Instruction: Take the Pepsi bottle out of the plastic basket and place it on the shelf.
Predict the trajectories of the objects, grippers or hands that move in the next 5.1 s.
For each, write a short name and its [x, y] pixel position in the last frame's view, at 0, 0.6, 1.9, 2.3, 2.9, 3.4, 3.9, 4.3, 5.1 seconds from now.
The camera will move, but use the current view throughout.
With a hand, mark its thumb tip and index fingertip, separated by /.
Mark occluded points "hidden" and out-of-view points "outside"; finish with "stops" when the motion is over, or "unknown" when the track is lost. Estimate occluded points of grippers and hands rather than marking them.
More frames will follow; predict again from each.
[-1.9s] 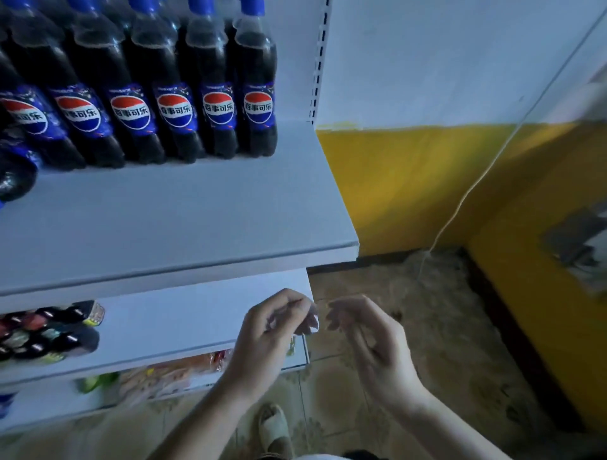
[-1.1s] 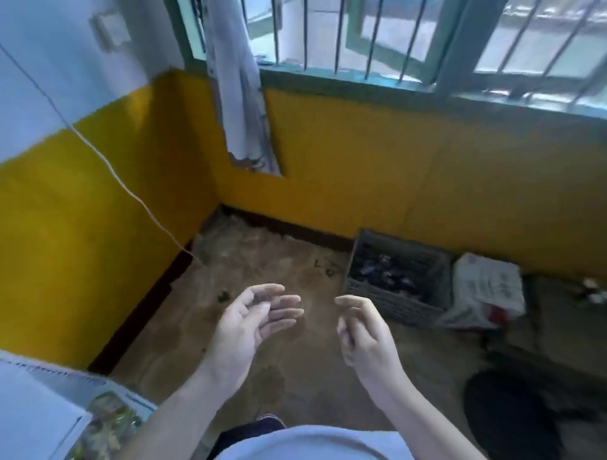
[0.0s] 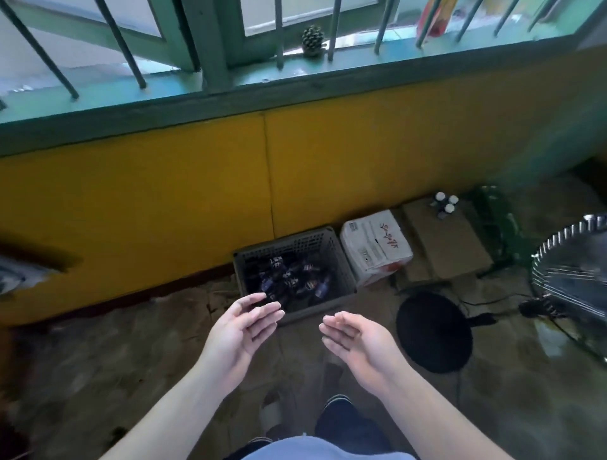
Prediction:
Pepsi bottle with blue cap: hidden hidden [275, 308] [277, 309] [281, 290] [264, 261] [210, 229] [214, 227] [275, 328]
Pepsi bottle with blue cap: [322, 287] [322, 287] [321, 288] [321, 284] [311, 279] [299, 263] [244, 205] [247, 202] [289, 273]
left hand: [257, 311]/[265, 296] [292, 266]/[295, 263] [281, 309]/[272, 301] [281, 310]/[272, 299] [284, 296]/[277, 285] [268, 264]/[263, 260] [207, 214]/[215, 223] [220, 219]/[208, 222] [284, 308]/[251, 329]
right hand: [340, 320]/[332, 322] [355, 250]/[345, 254] [315, 290]/[321, 291] [313, 285]/[320, 287] [305, 278]/[309, 283] [298, 271]/[297, 273] [248, 193]/[236, 215] [235, 206]/[234, 210] [278, 280]/[263, 289]

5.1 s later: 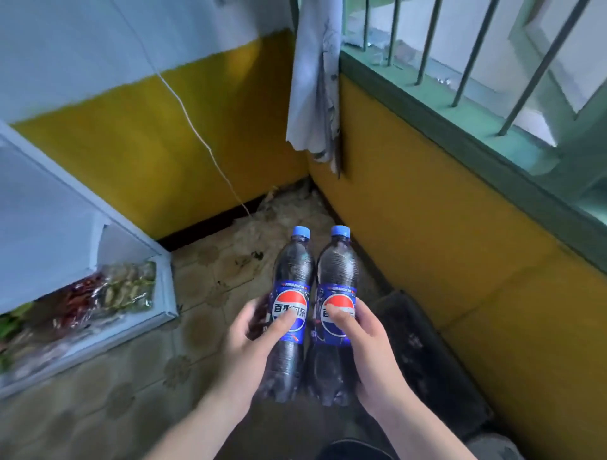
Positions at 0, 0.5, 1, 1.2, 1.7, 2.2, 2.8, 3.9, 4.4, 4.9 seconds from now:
Pepsi bottle with blue cap: [288, 314] outside outside outside outside outside outside outside outside outside
Pepsi bottle with blue cap: [335, 316] outside outside outside outside outside outside outside outside outside
left hand: [302, 317]/[288, 296] outside outside outside outside outside outside outside outside outside
right hand: [328, 308]/[324, 300] [24, 447]/[39, 424] outside outside outside outside outside outside outside outside

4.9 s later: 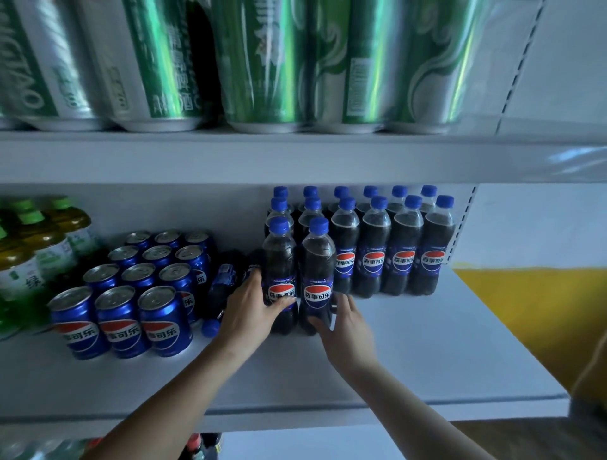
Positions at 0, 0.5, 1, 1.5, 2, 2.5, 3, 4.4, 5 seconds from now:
left hand: [295, 298]/[271, 277] [294, 287]/[270, 271] [299, 314]/[257, 271] outside/[301, 459] outside outside unknown
right hand: [311, 316]/[326, 297] [310, 303]/[328, 293] [312, 319]/[328, 308] outside/[370, 449] outside unknown

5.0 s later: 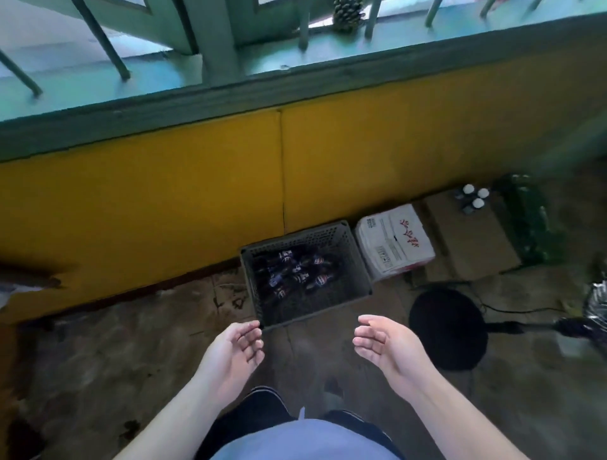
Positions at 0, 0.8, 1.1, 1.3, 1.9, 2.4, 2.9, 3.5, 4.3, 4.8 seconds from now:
Pepsi bottle with blue cap: [276, 278] [276, 278] [276, 278] [276, 278] [277, 279] [285, 283] [255, 271] [169, 237] outside hidden
Pepsi bottle with blue cap: [300, 277] [300, 277] [300, 277] [300, 277] [301, 280] [322, 280] [306, 281] [247, 201] outside hidden
left hand: [251, 328]/[262, 325] [269, 280]/[274, 282] [279, 283]/[282, 281] [276, 286]/[272, 279] [276, 285]/[269, 283] [292, 285]/[283, 291] [258, 281]/[258, 292] [192, 264]/[213, 250] outside unknown
right hand: [371, 326]/[359, 323] [318, 276]/[314, 278] [314, 280]/[311, 283] [298, 280]/[296, 287] [291, 277]/[291, 286] [316, 279]/[317, 284] [306, 288]/[301, 299] [266, 245]/[247, 224] outside unknown

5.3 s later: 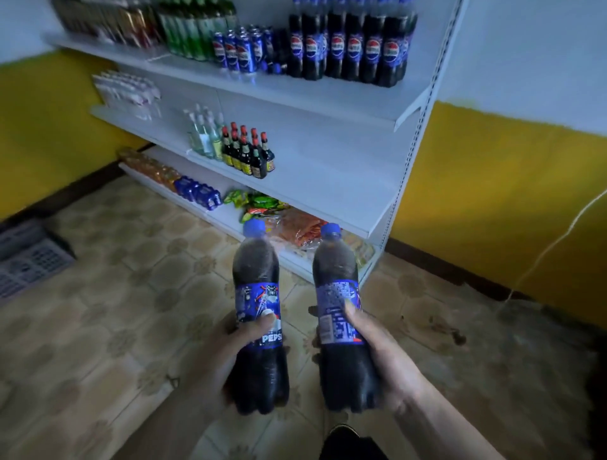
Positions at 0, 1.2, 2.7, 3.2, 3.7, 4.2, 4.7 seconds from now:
Pepsi bottle with blue cap: [258, 318] [288, 85] [314, 53] [318, 51] [329, 50] [335, 47] [333, 42]
Pepsi bottle with blue cap: [340, 317] [323, 86] [338, 58] [341, 58] [350, 53] [354, 48] [354, 48]
left hand: [279, 323]/[276, 325] [289, 96]/[296, 112] [313, 82]/[315, 65] [318, 81]/[318, 63] [329, 76]/[320, 68] [334, 72]/[323, 72] [328, 66]/[318, 74]
right hand: [341, 315]/[311, 320] [313, 85]/[316, 100] [326, 80]/[339, 67] [327, 85]/[341, 73] [338, 79]/[349, 77] [343, 75]/[355, 74] [340, 77]/[367, 64]

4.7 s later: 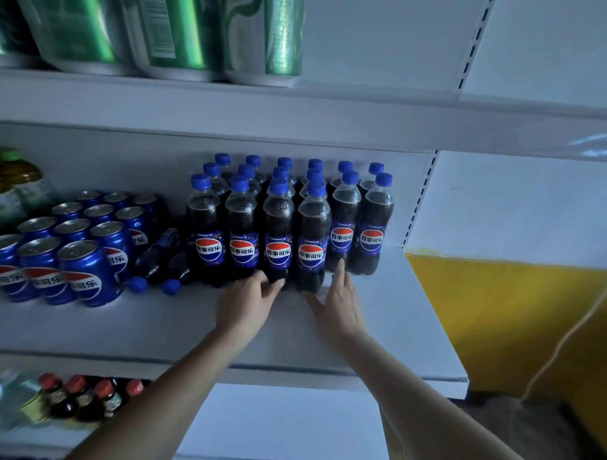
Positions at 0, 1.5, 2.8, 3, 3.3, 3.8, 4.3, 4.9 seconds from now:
left hand: [282, 279]/[265, 292] outside unknown

